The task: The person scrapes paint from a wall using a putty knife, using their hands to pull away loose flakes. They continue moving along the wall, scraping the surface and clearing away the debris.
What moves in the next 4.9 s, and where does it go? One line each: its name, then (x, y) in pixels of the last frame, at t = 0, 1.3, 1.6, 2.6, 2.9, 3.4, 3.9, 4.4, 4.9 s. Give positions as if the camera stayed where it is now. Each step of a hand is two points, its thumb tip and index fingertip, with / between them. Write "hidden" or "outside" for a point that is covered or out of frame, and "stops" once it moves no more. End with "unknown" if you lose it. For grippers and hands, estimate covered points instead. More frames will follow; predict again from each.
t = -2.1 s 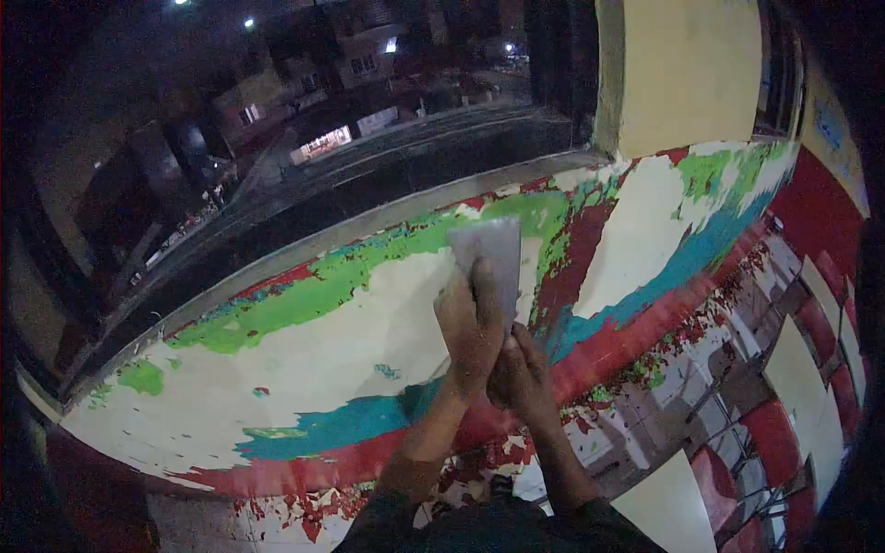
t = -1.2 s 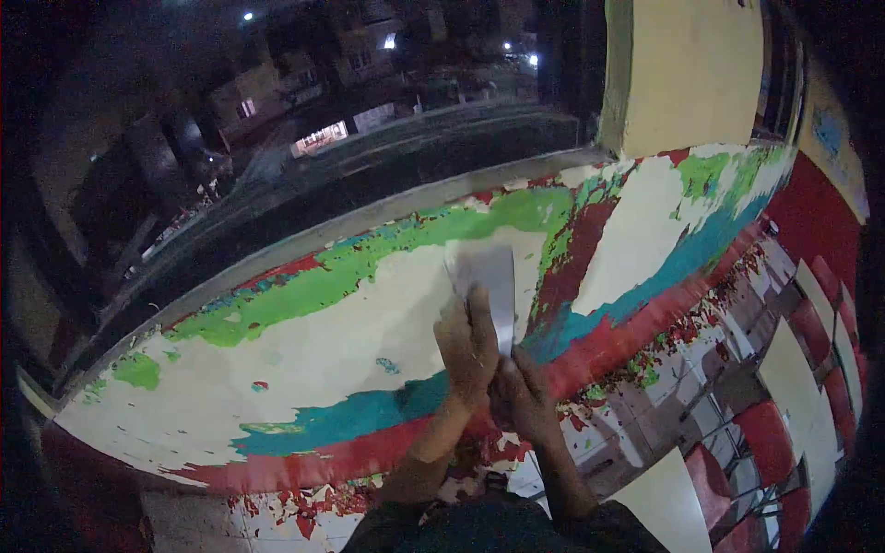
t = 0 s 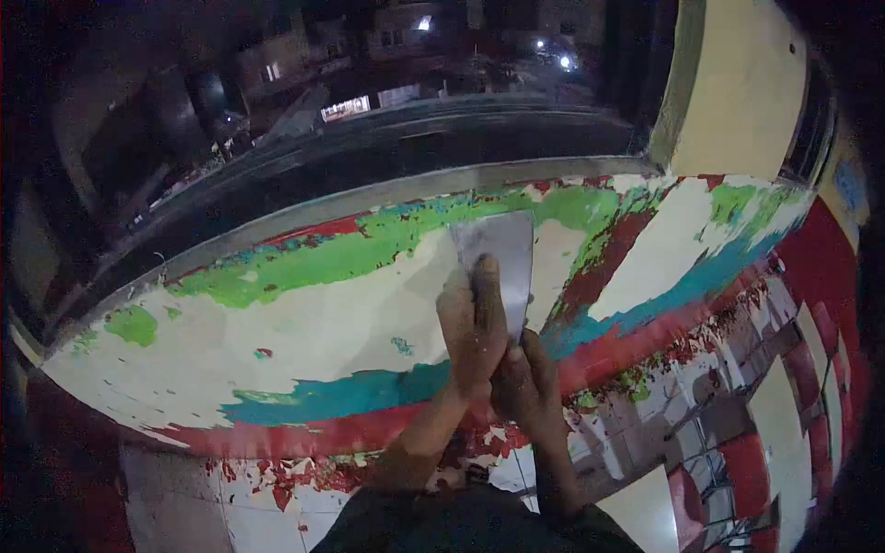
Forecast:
wide metal putty knife: (506, 293) (483, 299) (482, 313) (469, 292) (467, 312) (469, 313) (464, 321) (460, 321) (453, 311)
left hand: (487, 267)/(495, 283) (461, 274)/(469, 282) (460, 284)/(464, 289) (448, 263)/(460, 288) (443, 275)/(460, 297) (447, 284)/(454, 299) (441, 289)/(451, 303) (437, 287)/(449, 304) (435, 285)/(443, 296)
right hand: (516, 351)/(503, 348) (492, 358)/(481, 338) (487, 369)/(486, 342) (482, 357)/(470, 342) (477, 367)/(470, 350) (474, 368)/(464, 355) (471, 376)/(464, 358) (465, 374)/(455, 354) (455, 369)/(448, 369)

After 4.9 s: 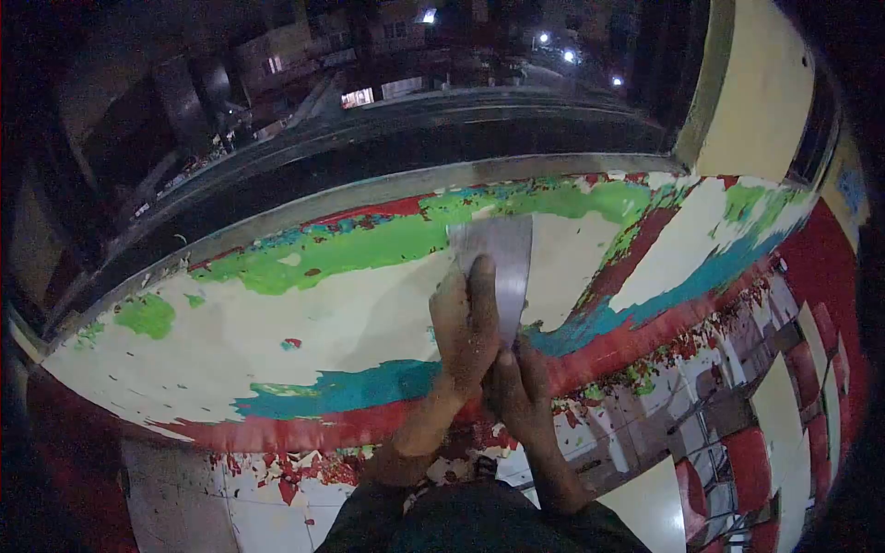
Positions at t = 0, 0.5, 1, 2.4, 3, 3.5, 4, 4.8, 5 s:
wide metal putty knife: (502, 297) (502, 305) (498, 303) (483, 323) (483, 315) (485, 311) (484, 319) stops
left hand: (486, 271)/(490, 282) (490, 291)/(489, 283) (480, 279)/(478, 291) (468, 289)/(464, 293) (468, 286)/(465, 302) (468, 286)/(465, 299) (472, 291)/(469, 299) stops
right hand: (505, 355)/(493, 355) (506, 357)/(495, 357) (501, 360)/(490, 345) (484, 372)/(475, 356) (487, 363)/(474, 354) (483, 364)/(476, 349) (488, 364)/(476, 357) (484, 365)/(479, 342) (484, 371)/(476, 358)

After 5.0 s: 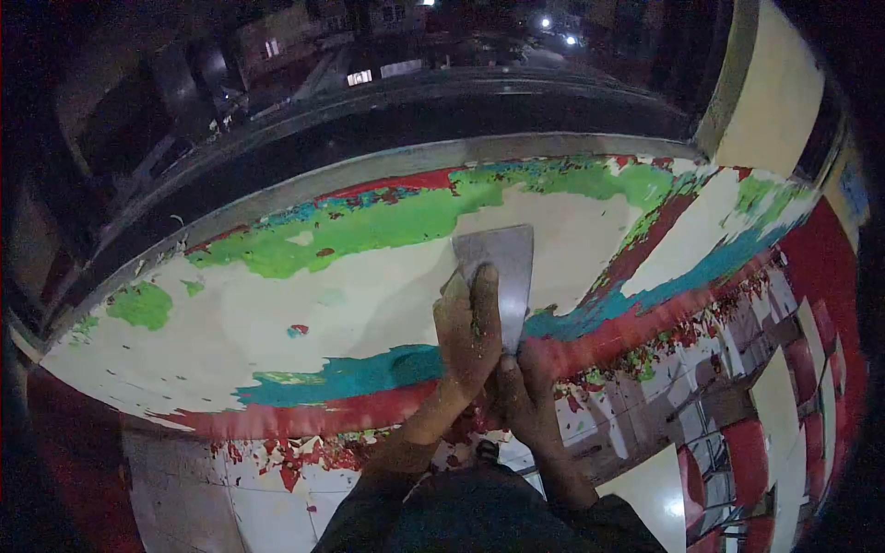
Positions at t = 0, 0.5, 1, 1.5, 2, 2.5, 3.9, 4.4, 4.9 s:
wide metal putty knife: (505, 306) (504, 303) (507, 276) (517, 304) (530, 286) (533, 288) (528, 288) (521, 298) (515, 289)
left hand: (488, 275)/(484, 280) (487, 271)/(489, 279) (490, 246)/(496, 261) (504, 274)/(501, 275) (514, 250)/(521, 262) (518, 260)/(523, 266) (518, 269)/(516, 277) (507, 269)/(510, 277) (501, 261)/(506, 270)
right hand: (508, 358)/(497, 344) (505, 355)/(494, 355) (507, 341)/(495, 327) (524, 369)/(520, 342) (535, 352)/(523, 330) (539, 351)/(526, 334) (532, 345)/(529, 316) (529, 361)/(518, 330) (522, 356)/(514, 319)

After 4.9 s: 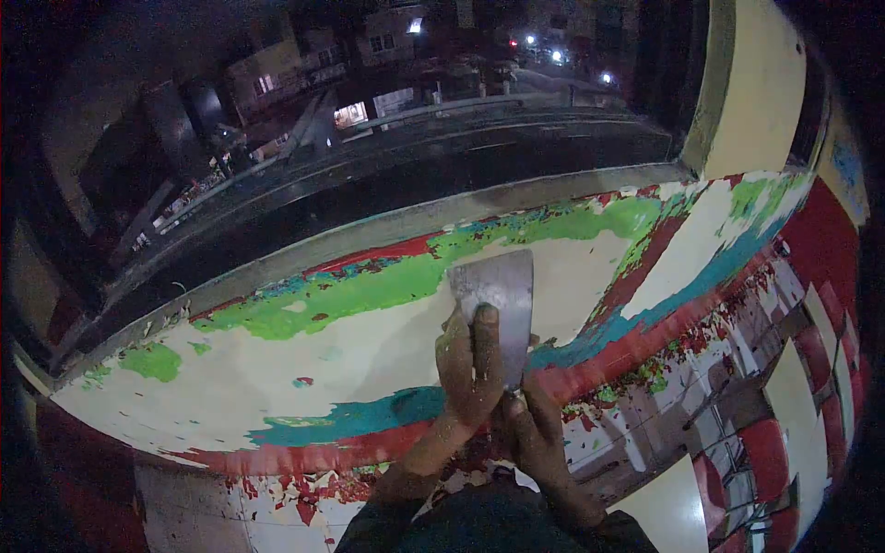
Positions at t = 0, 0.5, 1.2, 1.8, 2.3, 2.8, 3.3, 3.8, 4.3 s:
wide metal putty knife: (505, 336) (502, 334) (495, 348) (487, 340) (486, 353) (483, 348) (480, 342) (475, 358) (471, 353)
left hand: (488, 312)/(496, 319) (487, 312)/(495, 319) (473, 324)/(484, 334) (469, 312)/(482, 319) (475, 329)/(477, 329) (469, 335)/(471, 333) (463, 322)/(467, 323) (475, 340)/(468, 335) (457, 344)/(458, 345)
right hand: (515, 401)/(508, 363) (510, 400)/(506, 368) (504, 409)/(497, 376) (490, 402)/(490, 364) (493, 406)/(487, 378) (488, 411)/(482, 386) (482, 404)/(478, 370) (483, 415)/(481, 385) (471, 411)/(466, 380)

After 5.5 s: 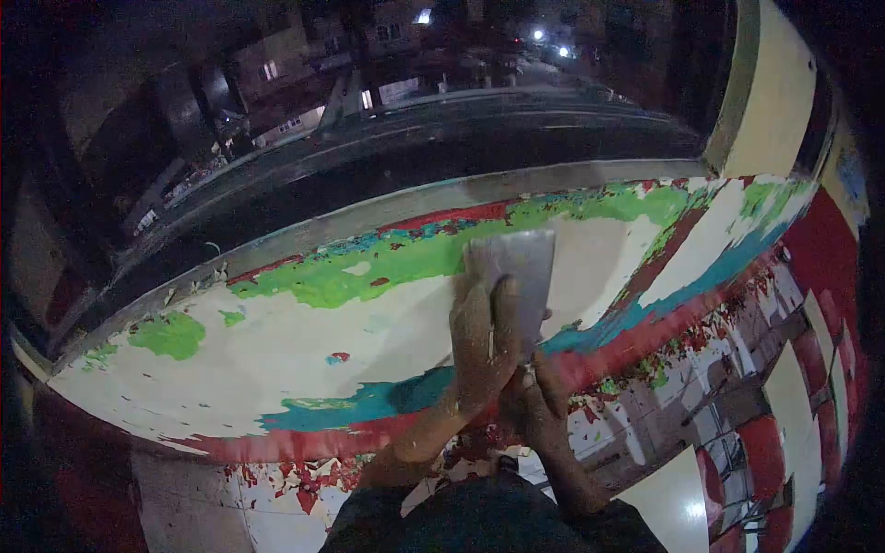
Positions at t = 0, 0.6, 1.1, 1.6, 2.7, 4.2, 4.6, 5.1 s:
wide metal putty knife: (521, 314) (523, 317) (507, 329) (498, 341) (487, 332) (469, 339) (459, 335) (446, 365)
left hand: (511, 298)/(509, 289) (512, 289)/(518, 294) (495, 302)/(502, 311) (489, 323)/(490, 319) (468, 307)/(480, 312) (463, 326)/(459, 322) (449, 323)/(453, 322) (427, 338)/(434, 339)
right hand: (527, 374)/(513, 353) (526, 377)/(510, 358) (513, 384)/(499, 368) (505, 392)/(489, 378) (491, 391)/(477, 373) (469, 395)/(459, 379) (462, 390)/(456, 373) (450, 412)/(443, 395)

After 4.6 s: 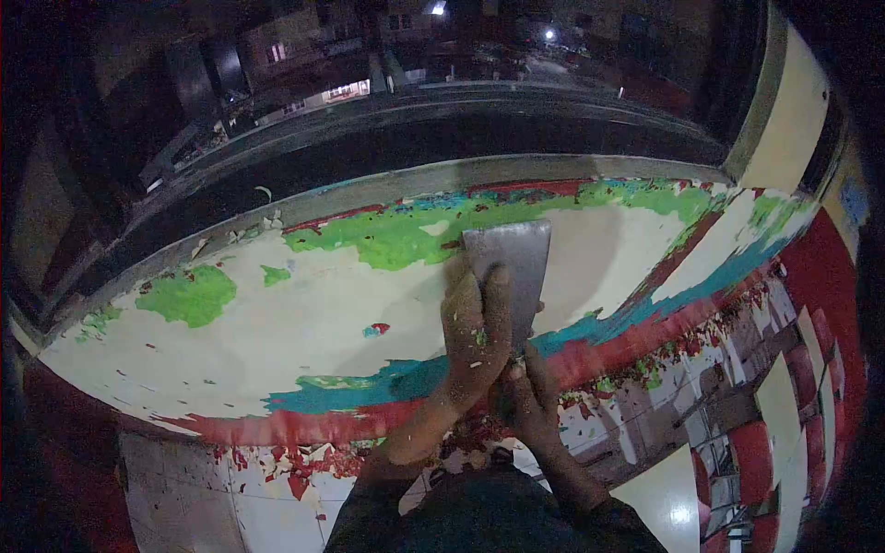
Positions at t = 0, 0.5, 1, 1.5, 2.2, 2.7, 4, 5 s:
wide metal putty knife: (514, 307) (491, 340) (551, 365) (563, 380) (558, 278) (553, 276) (557, 266) (557, 267)
left hand: (510, 293)/(508, 294) (481, 309)/(479, 313) (469, 427)/(469, 415) (453, 436)/(451, 431) (530, 214)/(554, 186) (522, 210)/(563, 170) (517, 214)/(567, 197) (501, 211)/(565, 204)
right hand: (516, 362)/(505, 346) (492, 388)/(481, 372) (567, 406)/(567, 386) (585, 405)/(585, 387) (564, 334)/(545, 315) (551, 303)/(532, 289) (559, 290)/(540, 281) (554, 293)/(545, 272)

